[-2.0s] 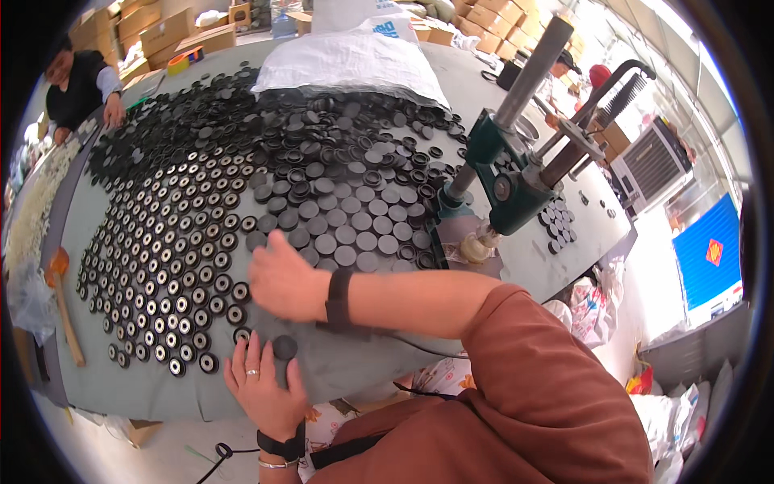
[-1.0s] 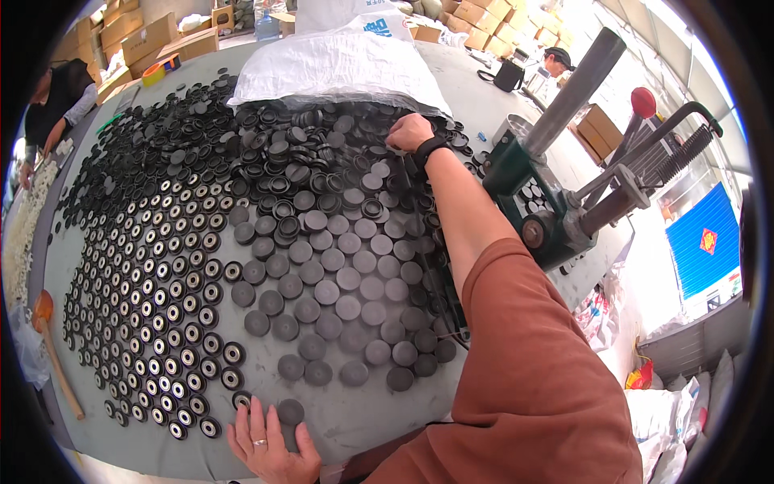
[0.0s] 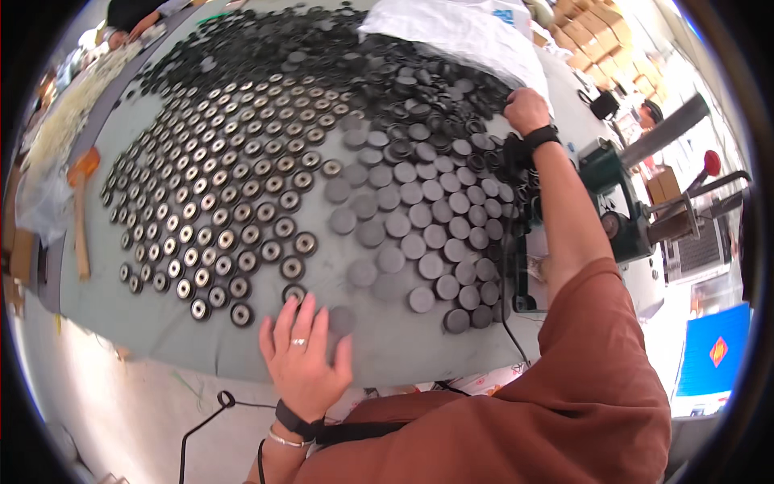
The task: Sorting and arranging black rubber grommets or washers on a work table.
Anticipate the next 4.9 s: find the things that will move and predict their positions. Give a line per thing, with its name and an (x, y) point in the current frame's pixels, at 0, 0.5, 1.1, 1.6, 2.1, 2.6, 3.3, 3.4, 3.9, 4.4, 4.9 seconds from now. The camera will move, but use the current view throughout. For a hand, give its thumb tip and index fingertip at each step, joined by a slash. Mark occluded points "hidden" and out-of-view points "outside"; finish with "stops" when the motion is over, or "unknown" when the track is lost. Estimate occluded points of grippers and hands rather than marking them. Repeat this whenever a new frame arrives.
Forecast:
black round cap: hidden hidden hidden hidden (329, 226) (300, 243) (299, 242) (317, 232) (343, 222) stops
right hand: (499, 107)/(505, 104) (333, 160)/(336, 150) (353, 173)/(342, 170) (339, 157)/(333, 153) (319, 208)/(315, 214) (298, 233)/(304, 227) (300, 254)/(291, 233) (317, 248)/(309, 228) (455, 84)/(457, 85) (463, 91)/(462, 88) (381, 83)/(374, 73)

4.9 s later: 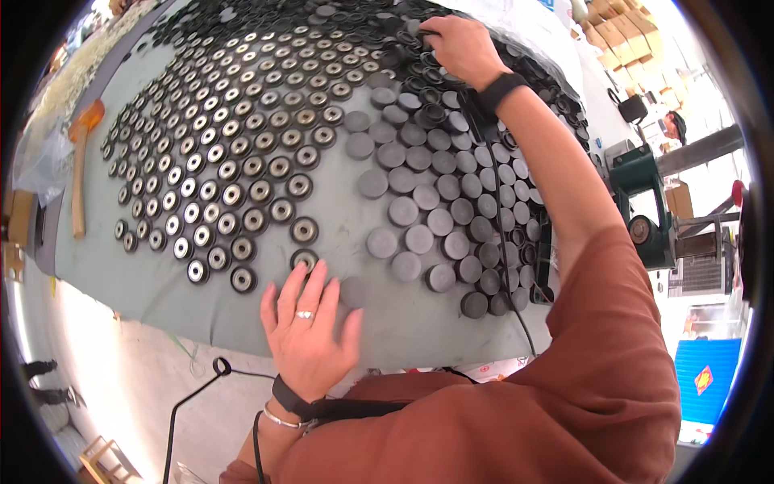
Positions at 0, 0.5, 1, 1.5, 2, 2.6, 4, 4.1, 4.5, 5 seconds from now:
gray-black capped wheel: (354, 292) (354, 292) (354, 292) (354, 292) (374, 274) (380, 274) stops
black round cap: (427, 34) (307, 224) hidden hidden hidden hidden hidden hidden hidden hidden
left hand: (347, 313)/(333, 287) (350, 309)/(334, 283) (353, 309)/(337, 282) (339, 312)/(328, 284) (353, 291)/(348, 263) (386, 350)/(382, 328) (311, 310)/(304, 318) stops
right hand: (427, 45)/(420, 35) (300, 223)/(309, 216) (311, 235)/(316, 212) (420, 328)/(420, 303) (452, 313)/(465, 305) (446, 307)/(456, 300) (529, 73)/(525, 73) (538, 78)/(533, 74) (497, 86)/(499, 86) (477, 58)/(483, 53)

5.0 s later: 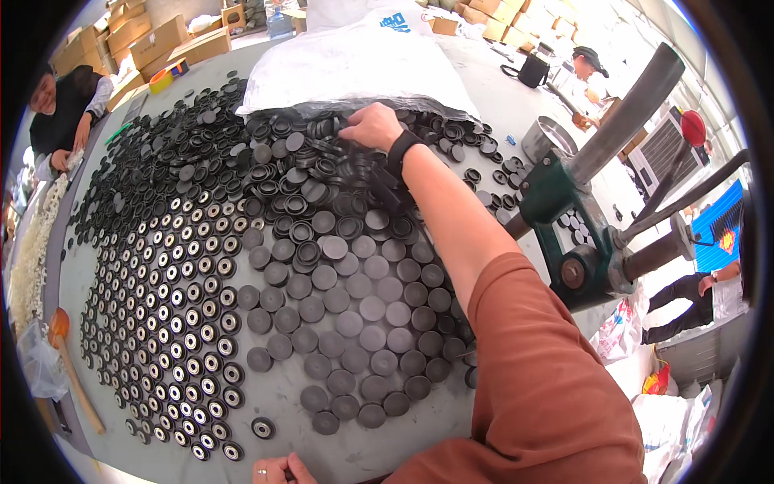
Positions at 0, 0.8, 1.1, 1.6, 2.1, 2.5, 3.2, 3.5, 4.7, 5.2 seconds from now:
handful of black round caps: hidden hidden hidden (283, 259) (277, 469) (295, 457) outside outside outside outside
black round cap: hidden hidden hidden hidden hidden hidden (277, 387) (256, 420) hidden hidden
black round cap: hidden hidden hidden hidden hidden hidden hidden hidden (262, 474) (235, 441)
left hand: (294, 455)/(293, 465) (292, 456)/(290, 463) (293, 457)/(291, 464) (279, 459)/(288, 462) (252, 441)/(279, 421) (250, 432)/(276, 438) (264, 473)/(279, 468) (259, 471)/(276, 465) (249, 477)/(290, 475) (245, 451)/(231, 442)
right hand: (343, 136)/(349, 124) (417, 144)/(440, 133) (415, 126)/(418, 123) (295, 208)/(287, 192) (293, 479)/(276, 455) (409, 154)/(414, 148) (285, 389)/(288, 379) (274, 420)/(262, 415) outside/(279, 480) (249, 439)/(240, 435)

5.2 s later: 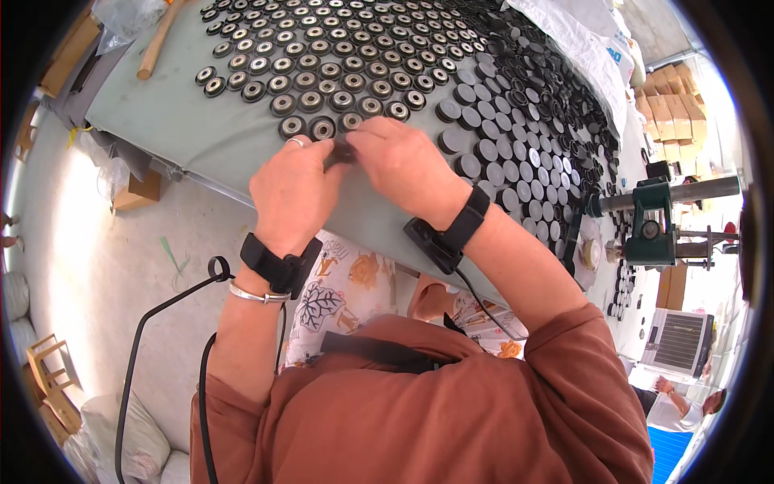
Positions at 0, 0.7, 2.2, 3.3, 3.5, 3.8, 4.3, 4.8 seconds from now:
handful of black round caps: (332, 224) (305, 199) (314, 200) (305, 212) (314, 213) (369, 188) hidden hidden
black round cap: hidden hidden hidden (320, 131) (365, 158) stops
left hand: (336, 169)/(328, 152) (307, 155)/(321, 159) (302, 163)/(335, 168) (290, 171)/(331, 172) (291, 171)/(341, 173) (309, 146)/(374, 149) (330, 159)/(353, 165) (347, 168)/(358, 166)
right hand: (366, 157)/(361, 147) (372, 181)/(366, 168) (387, 160)/(387, 153) (331, 150)/(327, 138) (374, 166)/(369, 150) (380, 183)/(364, 159) (399, 126)/(384, 107) (402, 124)/(396, 106)

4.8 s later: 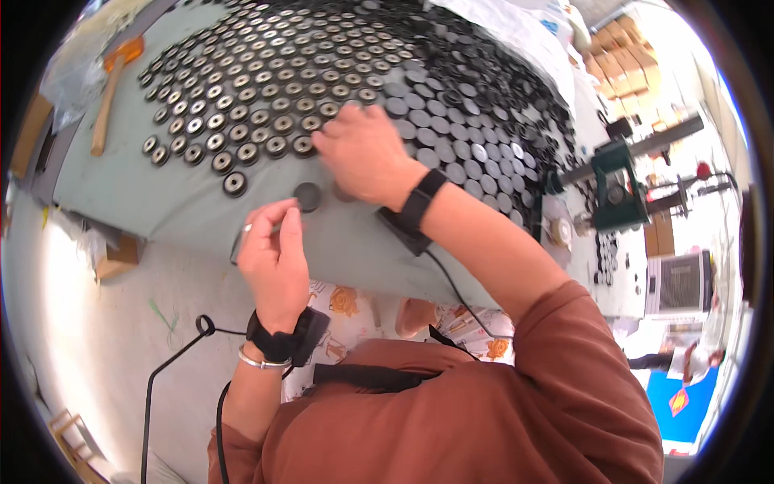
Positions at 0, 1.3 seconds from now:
right hand: (336, 155)/(327, 139) (704, 278)/(702, 247)

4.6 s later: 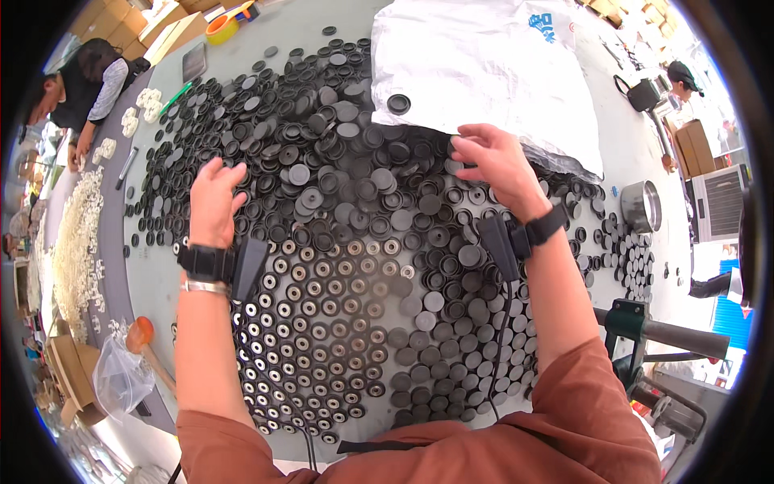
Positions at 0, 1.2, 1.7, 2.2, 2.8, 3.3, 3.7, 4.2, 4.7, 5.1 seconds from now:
black round cap: hidden (375, 223) (404, 199) (395, 237) (394, 234) hidden hidden hidden hidden hidden
left hand: (242, 166)/(222, 161) (269, 232)/(264, 228) (225, 424)/(220, 420) (224, 418)/(215, 423) stops
right hand: (452, 140)/(453, 136) (374, 230)/(375, 213) (401, 203)/(403, 190) (395, 234)/(403, 229) (393, 232)/(408, 235) (392, 242)/(396, 225) (406, 254)/(409, 236) (403, 240)/(401, 222) (399, 256)/(402, 234) (426, 243)/(429, 215)

